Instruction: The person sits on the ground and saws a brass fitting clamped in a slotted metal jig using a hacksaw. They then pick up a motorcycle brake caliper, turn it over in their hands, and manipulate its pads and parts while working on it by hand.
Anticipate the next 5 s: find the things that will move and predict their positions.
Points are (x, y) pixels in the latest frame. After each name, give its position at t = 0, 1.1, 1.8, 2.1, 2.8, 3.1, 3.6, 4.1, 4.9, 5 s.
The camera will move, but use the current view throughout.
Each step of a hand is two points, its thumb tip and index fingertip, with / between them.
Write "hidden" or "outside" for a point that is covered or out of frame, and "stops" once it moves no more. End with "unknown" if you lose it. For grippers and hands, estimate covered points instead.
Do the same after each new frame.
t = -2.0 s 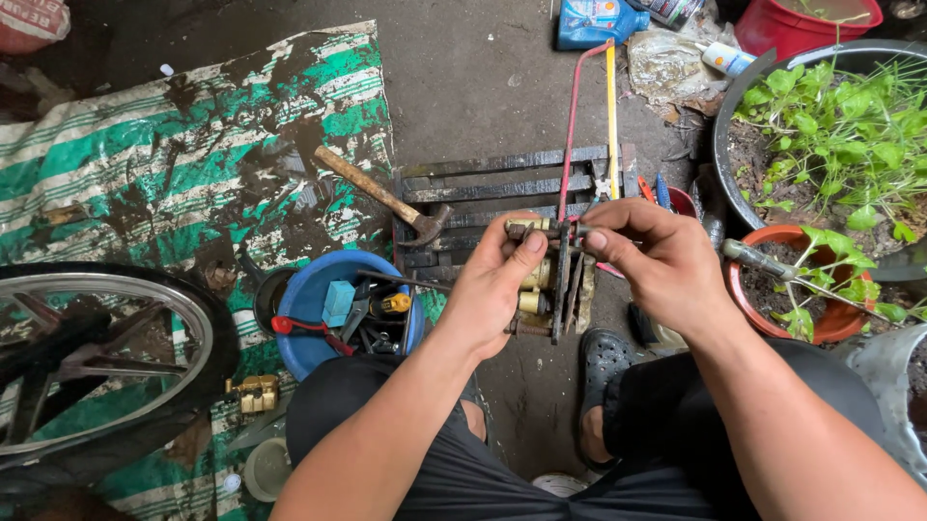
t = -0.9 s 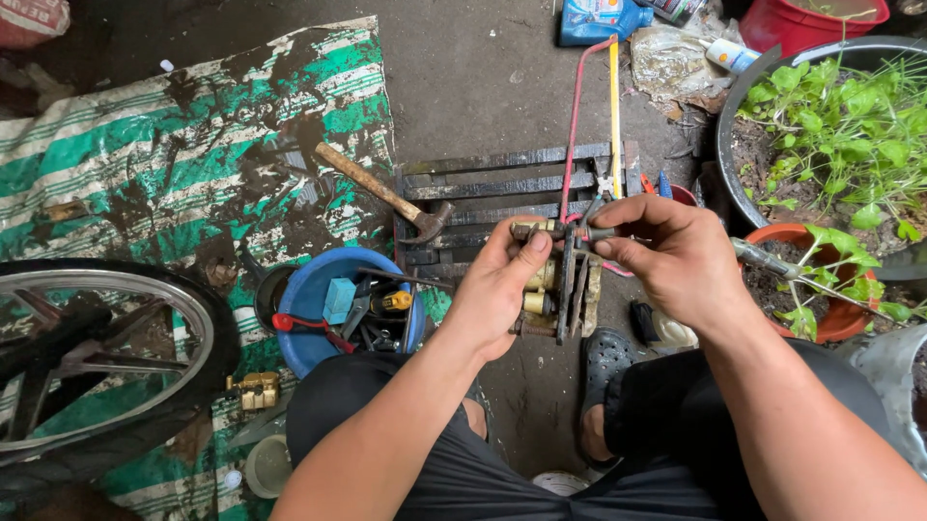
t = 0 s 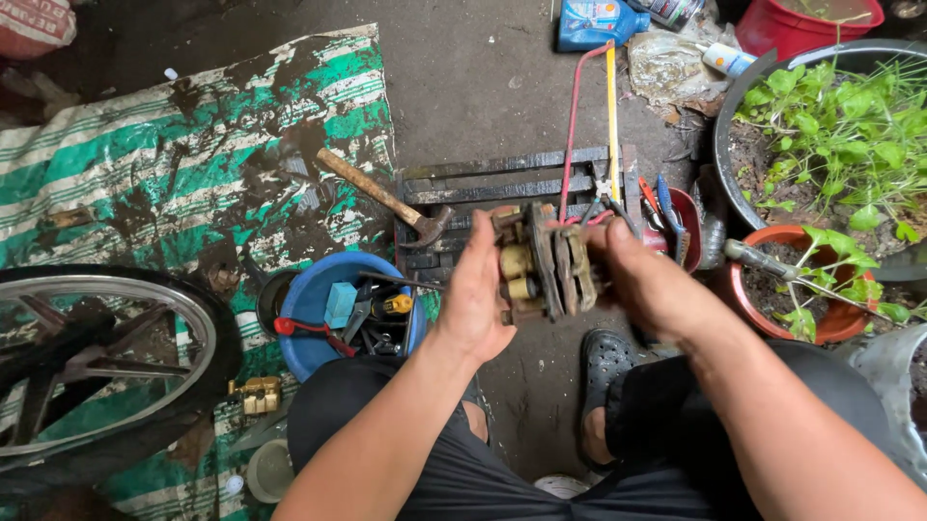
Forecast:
brass-colored brake caliper with pads: (543, 265) (580, 275) (592, 253) (595, 257) (595, 254) (595, 255) (595, 250) (576, 248) stops
dark metal caliper bracket with pins: (543, 262) (592, 261) (603, 234) (605, 238) (610, 232) (611, 239) (605, 231) (578, 251) (578, 224) (574, 230)
left hand: (491, 216)/(532, 212) (537, 317)/(538, 229) (564, 309)/(541, 216) (571, 326)/(553, 212) (564, 305)/(549, 208) (568, 308)/(555, 211) (572, 314)/(540, 198) (616, 321)/(556, 239) (566, 274)/(508, 202) (546, 252)/(528, 209)
right hand: (619, 222)/(565, 244) (629, 209)/(586, 246) (587, 318)/(644, 201) (591, 295)/(645, 194) (590, 286)/(627, 211) (593, 284)/(634, 212) (586, 280)/(628, 212) (552, 295)/(595, 228) (559, 272)/(613, 216) (559, 272)/(610, 217)

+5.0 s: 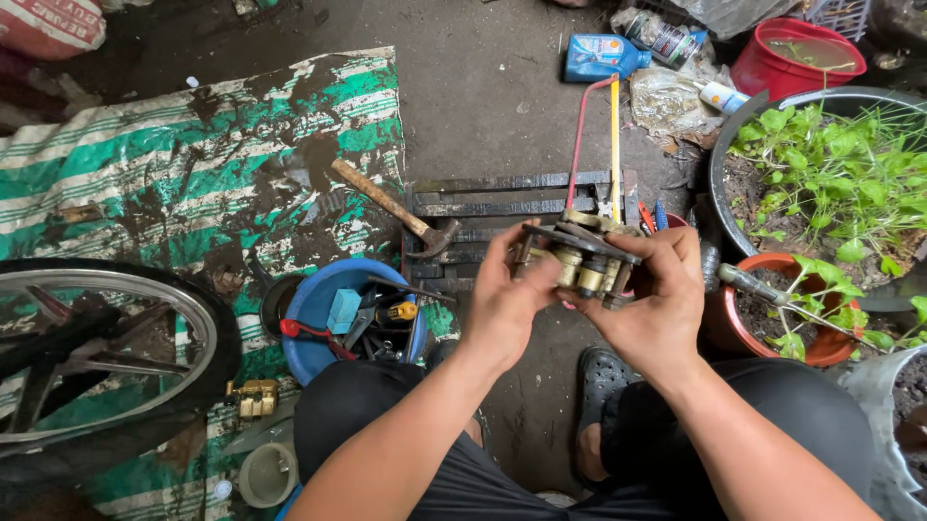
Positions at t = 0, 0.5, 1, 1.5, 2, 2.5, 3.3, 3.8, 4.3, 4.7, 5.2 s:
brass-colored brake caliper with pads: (578, 259) (582, 247) (560, 252) (560, 258) (554, 261) (538, 262) (539, 246) stops
dark metal caliper bracket with pins: (581, 243) (593, 230) (560, 246) (559, 266) (553, 270) (538, 263) (532, 247) (540, 238) (535, 255) (537, 258) (537, 247)
left hand: (554, 262)/(537, 222) (582, 281)/(554, 223) (573, 272)/(534, 235) (572, 286)/(559, 253) (573, 294)/(558, 257) (557, 282)/(554, 275) (555, 266)/(545, 249) (541, 257)/(544, 254) (537, 265)/(541, 261) (544, 266)/(541, 261) (545, 258)/(544, 257)
right hand: (565, 283)/(617, 232) (573, 282)/(626, 229) (563, 301)/(606, 215) (581, 335)/(603, 263) (585, 335)/(610, 271) (563, 323)/(585, 262) (558, 305)/(589, 250) (561, 306)/(577, 271) (562, 331)/(568, 284) (561, 331)/(566, 281) (565, 319)/(567, 273)

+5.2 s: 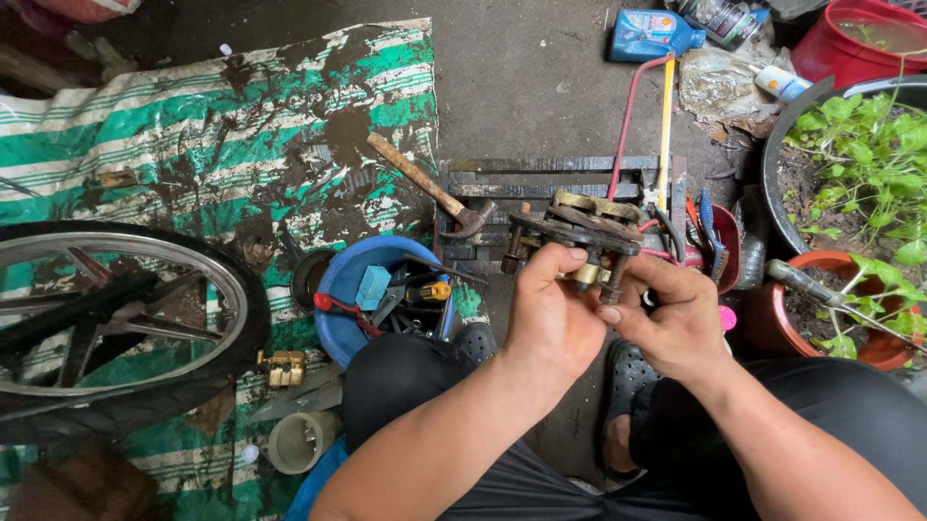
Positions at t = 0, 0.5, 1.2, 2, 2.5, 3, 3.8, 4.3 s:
brass-colored brake caliper with pads: (582, 239) (590, 237) (583, 247) (612, 290) (630, 317) (619, 327) (581, 284) (576, 252)
dark metal caliper bracket with pins: (574, 237) (575, 245) (579, 252) (629, 315) (677, 322) (654, 331) (598, 286) (605, 241)
left hand: (582, 249)/(580, 248) (596, 265)/(586, 250) (607, 279)/(589, 262) (602, 331)/(627, 258) (610, 345)/(650, 266) (595, 300)/(613, 293) (525, 225)/(579, 239) (506, 213)/(586, 203)
right hand: (599, 313)/(604, 265) (599, 320)/(610, 279) (595, 317)/(616, 238) (664, 352)/(650, 249) (648, 352)/(653, 290) (628, 362)/(637, 308) (627, 370)/(669, 234) (575, 343)/(627, 256)

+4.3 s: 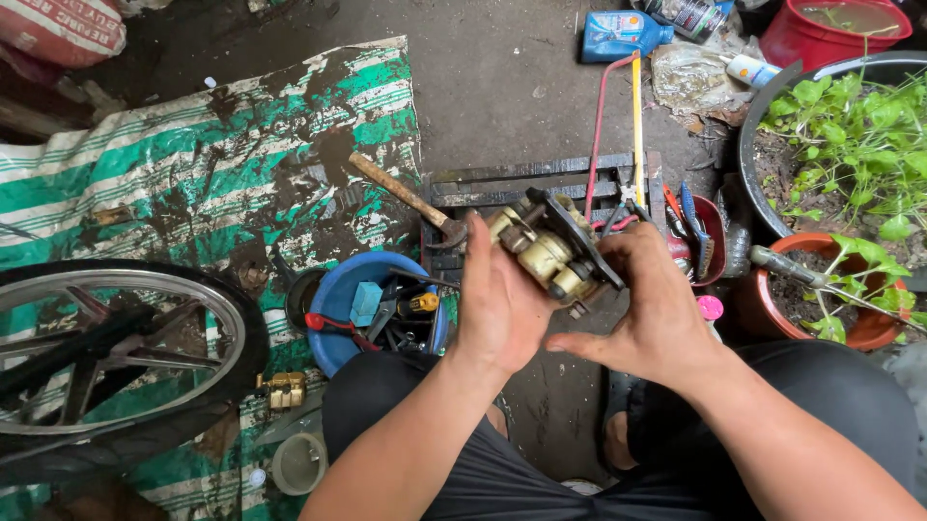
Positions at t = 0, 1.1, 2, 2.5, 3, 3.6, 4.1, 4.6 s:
dark metal caliper bracket with pins: (575, 239) (580, 242) (578, 247) (567, 260) (561, 256) (577, 268) (564, 261) (559, 267)
left hand: (472, 220)/(552, 202) (468, 233)/(555, 214) (511, 311)/(507, 237) (524, 350)/(507, 263) (519, 347)/(502, 259) (579, 373)/(518, 279) (541, 361)/(499, 272) (552, 373)/(501, 276)
right hand: (554, 342)/(599, 252) (574, 321)/(603, 250) (571, 334)/(618, 298) (572, 323)/(613, 293) (568, 322)/(601, 299) (572, 313)/(595, 292) (569, 315)/(602, 288) (569, 318)/(606, 295)

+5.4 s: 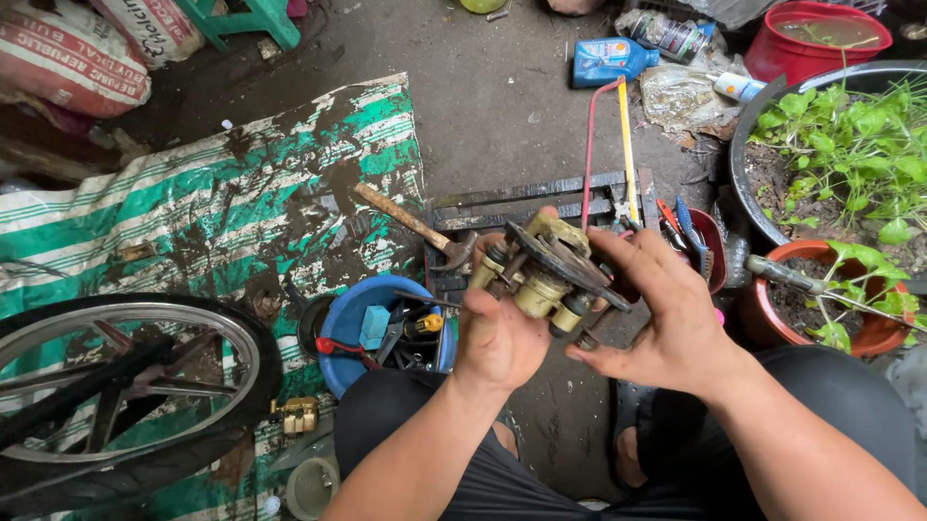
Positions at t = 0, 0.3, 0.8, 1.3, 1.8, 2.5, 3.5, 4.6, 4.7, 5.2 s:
brass-colored brake caliper with pads: (542, 274) (543, 273) (553, 275) (529, 233) (464, 224) (528, 238) (530, 233) (503, 247) stops
dark metal caliper bracket with pins: (566, 269) (567, 267) (594, 218) hidden hidden hidden hidden hidden hidden hidden
small metal bushing: hidden hidden hidden hidden hidden (662, 242) (648, 226) (642, 251) (650, 258) (678, 277)
left hand: (460, 307)/(511, 243) (464, 307)/(509, 244) (485, 268)/(517, 245) (466, 210)/(524, 187) (400, 199)/(434, 191) (486, 227)/(512, 203) (526, 217)/(528, 205) (510, 212)/(496, 213) (521, 199)/(514, 204) (527, 250)/(540, 261)
right hand: (560, 351)/(590, 226) (572, 343)/(589, 232) (603, 314)/(605, 245) (658, 217)/(635, 204) (675, 250)/(660, 231) (681, 247)/(669, 224) (664, 240)/(654, 214) (656, 263)/(647, 251) (661, 271)/(650, 257) (683, 289)/(676, 272)

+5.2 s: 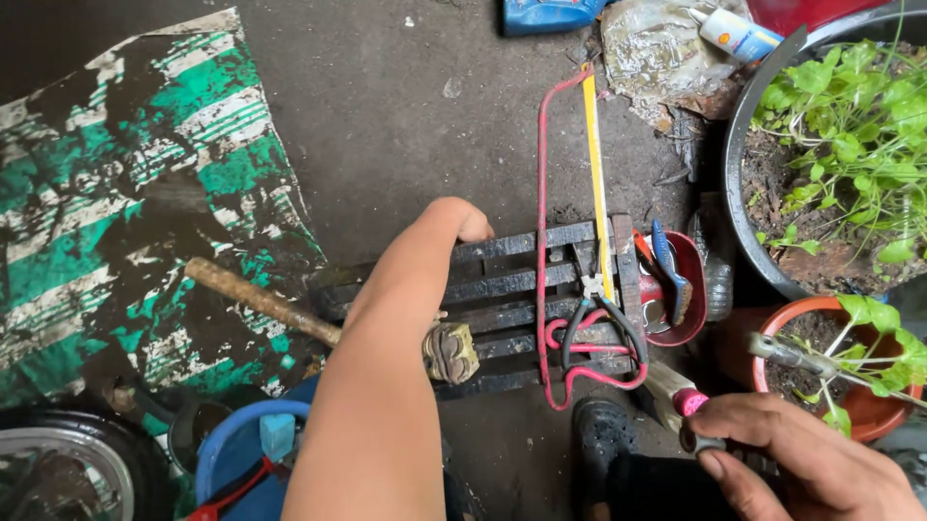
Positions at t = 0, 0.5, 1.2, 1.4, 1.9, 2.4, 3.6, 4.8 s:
brass-colored brake caliper with pads: (449, 352) (449, 352) (449, 352) (449, 352) (449, 352) (449, 352) (449, 352) (446, 260)
dark metal caliper bracket with pins: hidden hidden (447, 252) (512, 428) (553, 422) (490, 414) (482, 374) (546, 275)
small metal bushing: (702, 441) (694, 425) (679, 472) (673, 492) (615, 479) (558, 467) hidden hidden
left hand: (473, 242)/(491, 248) (469, 225)/(481, 227) (443, 408)/(444, 403) outside outside outside/(489, 452) (461, 401)/(475, 373) (466, 297)/(426, 260)
right hand: (710, 467)/(701, 433) (704, 455)/(693, 421) (695, 409)/(631, 357) (743, 464)/(597, 404) (642, 476)/(612, 457) (633, 507)/(581, 435) outside/(511, 454) (596, 224)/(593, 218)

